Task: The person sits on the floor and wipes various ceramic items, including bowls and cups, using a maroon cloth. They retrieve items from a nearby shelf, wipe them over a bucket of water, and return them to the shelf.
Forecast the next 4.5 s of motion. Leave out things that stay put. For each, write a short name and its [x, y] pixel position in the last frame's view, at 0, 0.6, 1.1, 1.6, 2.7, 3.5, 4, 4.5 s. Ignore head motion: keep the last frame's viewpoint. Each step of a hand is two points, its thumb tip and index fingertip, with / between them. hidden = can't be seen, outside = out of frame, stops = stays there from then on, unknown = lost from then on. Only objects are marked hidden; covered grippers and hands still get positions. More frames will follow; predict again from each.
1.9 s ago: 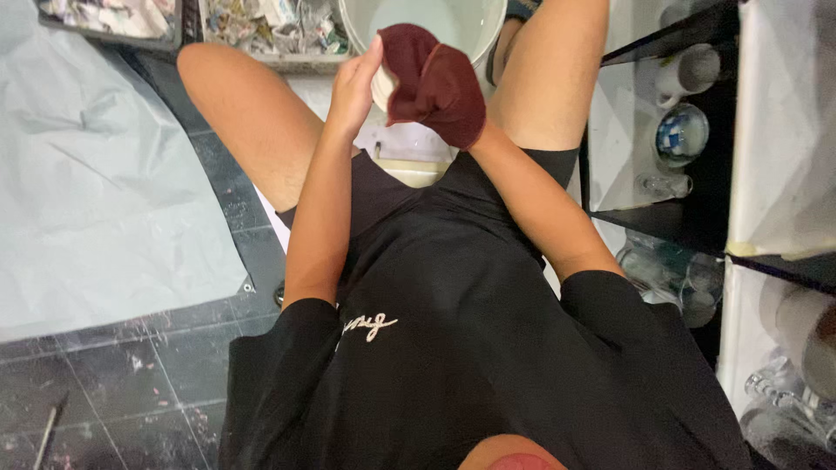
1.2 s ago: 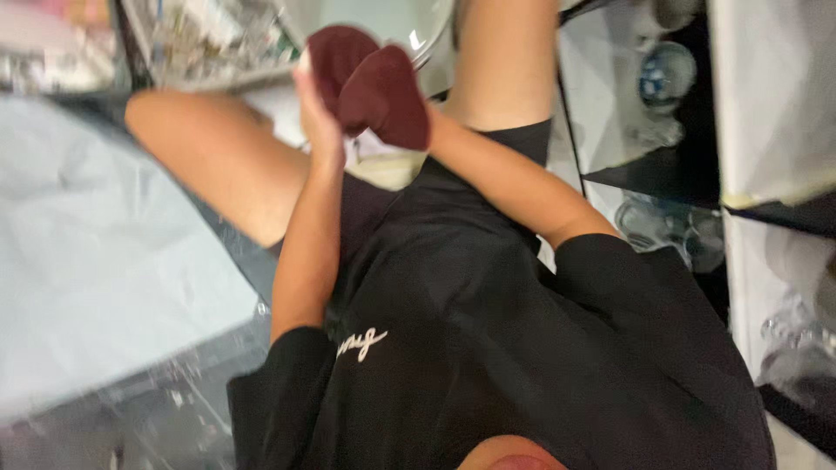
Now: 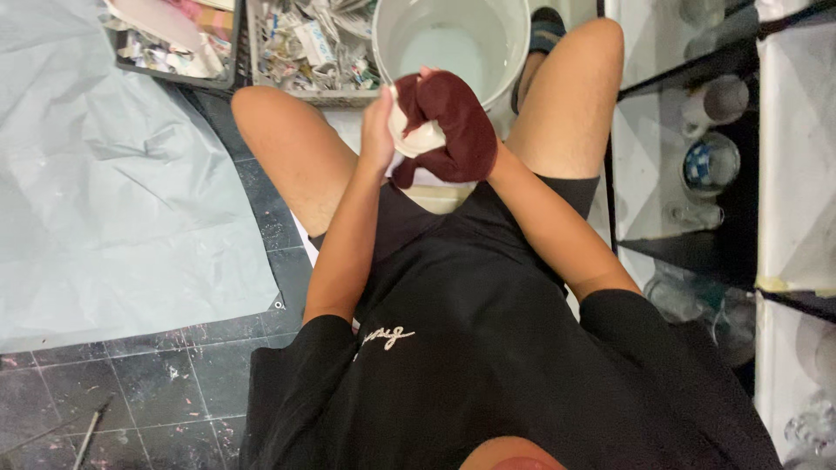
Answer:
maroon cloth: [452, 127] [423, 150] [474, 84] [428, 122] [483, 113] [481, 92] [472, 109] [477, 98]
round white ceramic dish: [415, 128] [408, 95] [439, 101] hidden [434, 103] [443, 121] [428, 66] [431, 86]
left hand: [380, 89]/[414, 87] [392, 82]/[421, 78] [395, 79]/[430, 74] [392, 81]/[420, 61] [392, 74]/[417, 88] [406, 85]/[427, 100] [388, 58]/[408, 69] [426, 105]/[417, 115]
right hand: [411, 153]/[409, 102] [370, 173]/[364, 132] [427, 108]/[404, 94] [403, 146]/[386, 118] [448, 102]/[444, 67] [446, 92]/[437, 78] [440, 112]/[448, 99] [447, 86]/[446, 74]

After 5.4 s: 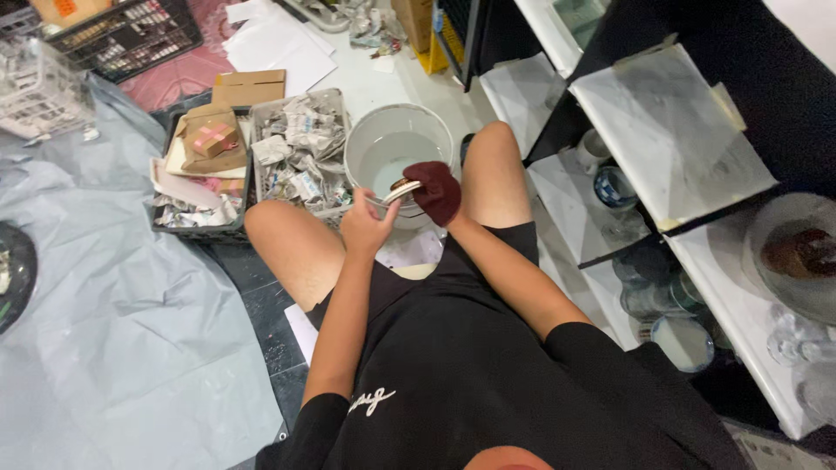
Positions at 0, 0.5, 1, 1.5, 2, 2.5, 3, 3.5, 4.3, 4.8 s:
maroon cloth: [435, 191] [442, 196] [443, 200] [448, 198] [441, 207] [446, 204] [438, 203] [438, 214] [491, 219] [504, 228]
round white ceramic dish: [398, 192] [410, 196] [416, 183] [417, 197] [411, 188] [417, 186] [422, 204] [430, 193] [477, 159] hidden
left hand: [394, 206]/[374, 201] [405, 207]/[398, 219] [413, 203]/[410, 220] [409, 208]/[404, 216] [404, 201]/[409, 223] [405, 195]/[398, 195] [414, 212]/[410, 215] [404, 199]/[414, 198] [466, 139]/[464, 156] [490, 177]/[486, 181]
right hand: [414, 183]/[407, 171] [419, 184]/[410, 170] [423, 196]/[427, 191] [424, 189]/[416, 179] [420, 216]/[430, 203] [427, 216]/[432, 201] [415, 199]/[404, 191] [423, 192]/[421, 180] [485, 200]/[481, 191] [488, 206]/[484, 201]

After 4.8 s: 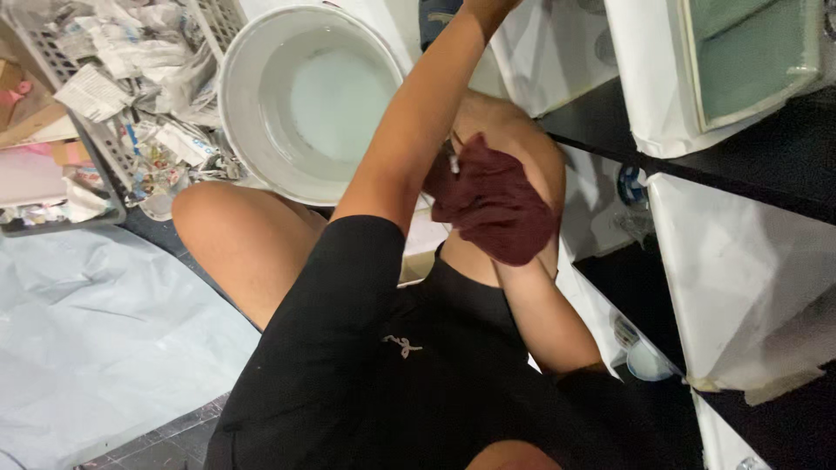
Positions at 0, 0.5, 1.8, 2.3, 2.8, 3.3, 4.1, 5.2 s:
maroon cloth: [494, 201] [483, 188] [563, 266] [546, 260] [374, 139] [340, 114] [338, 159] [299, 232]
blue and white checkered cup: [631, 185] [631, 185] hidden [451, 179] [298, 85] [327, 94] [313, 99] [31, 173]
right hand: [466, 169]/[459, 145] [482, 169]/[456, 149] [555, 233]/[531, 235] [499, 253]/[482, 241] [330, 145]/[317, 117] [305, 122]/[299, 93] [297, 155]/[294, 125] [238, 205]/[251, 232]

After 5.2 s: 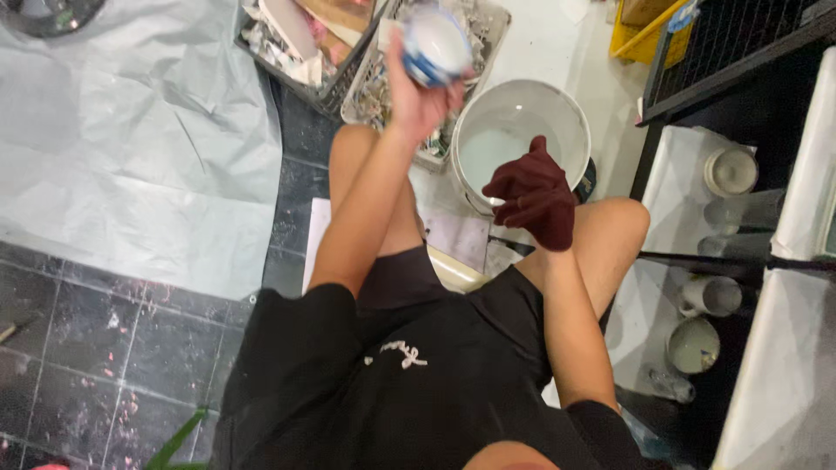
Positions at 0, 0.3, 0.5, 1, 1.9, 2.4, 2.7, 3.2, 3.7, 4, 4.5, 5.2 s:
maroon cloth: [536, 197] [535, 192] [540, 189] [540, 185] [525, 207] [524, 215] [521, 224] [541, 215] [543, 216] [528, 219] [522, 220] [531, 204]
blue and white checkered cup: [435, 47] [462, 85] [479, 129] [485, 147] [506, 179] [506, 190] [506, 193] [536, 180] [536, 182] [520, 185] [510, 191] [508, 190]
left hand: [382, 33]/[453, 47] [423, 64]/[481, 82] [448, 107]/[493, 129] [466, 131]/[488, 153] [504, 157]/[508, 180] [514, 177]/[506, 187] [506, 196]/[519, 167] [504, 181]/[514, 148] [516, 181]/[524, 156] [513, 188]/[516, 172] [510, 185]/[486, 196] [512, 180]/[491, 201]
right hand: [535, 157]/[503, 174] [518, 173]/[515, 166] [523, 168]/[510, 163] [501, 196]/[500, 180] [505, 200]/[498, 179] [495, 206]/[490, 198] [499, 212]/[490, 204] [527, 182]/[520, 181] [530, 190]/[523, 185] [517, 192]/[506, 191] [495, 199]/[495, 188] [497, 201]/[499, 189]

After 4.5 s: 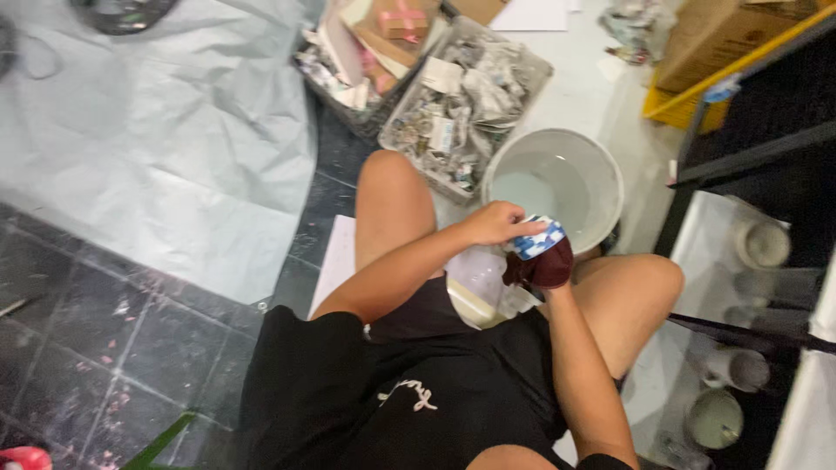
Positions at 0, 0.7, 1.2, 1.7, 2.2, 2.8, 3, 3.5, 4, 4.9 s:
maroon cloth: [545, 265] [553, 250] [563, 251] [566, 248] [574, 255] [550, 253] [559, 251] [542, 244] [549, 258] [548, 248]
blue and white checkered cup: [536, 236] [533, 234] [540, 232] [544, 225] [558, 225] [529, 232] [525, 219] [526, 206] [536, 214] [529, 212]
left hand: [536, 230]/[510, 238] [538, 226]/[514, 244] [542, 259]/[525, 217] [536, 257]/[537, 204] [550, 258]/[560, 197] [534, 228]/[531, 224] [515, 197]/[521, 226] [517, 198]/[534, 212] [536, 227]/[546, 199] [523, 204]/[525, 222]
right hand: [520, 242]/[521, 232] [520, 244]/[522, 232] [535, 240]/[537, 227] [534, 236]/[537, 223] [549, 231]/[557, 219] [525, 242]/[526, 229] [532, 234]/[534, 221] [519, 231]/[540, 204] [521, 242]/[523, 230] [513, 233]/[527, 207]

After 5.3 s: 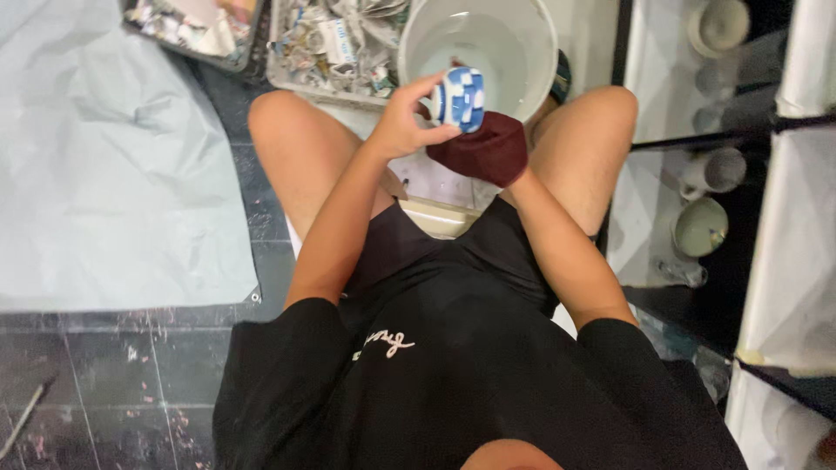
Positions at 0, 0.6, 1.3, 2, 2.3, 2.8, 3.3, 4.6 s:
maroon cloth: [486, 149] [484, 132] [523, 111] [510, 142] [507, 144] [505, 150] [500, 131] [477, 136]
blue and white checkered cup: [458, 99] [442, 105] [449, 69] [495, 95] [496, 109] [500, 114] [476, 105] [475, 97]
left hand: [453, 130]/[452, 77] [425, 75]/[448, 105] [426, 50]/[451, 63] [476, 73]/[491, 100] outside [467, 80]/[474, 53] [475, 154]/[478, 81] [426, 82]/[387, 30]
right hand: [439, 148]/[443, 124] [443, 133]/[437, 118] [473, 116]/[479, 119] [464, 152]/[474, 105] [470, 154]/[476, 126] [468, 160]/[479, 112] [456, 162]/[474, 127] [446, 130]/[453, 124]

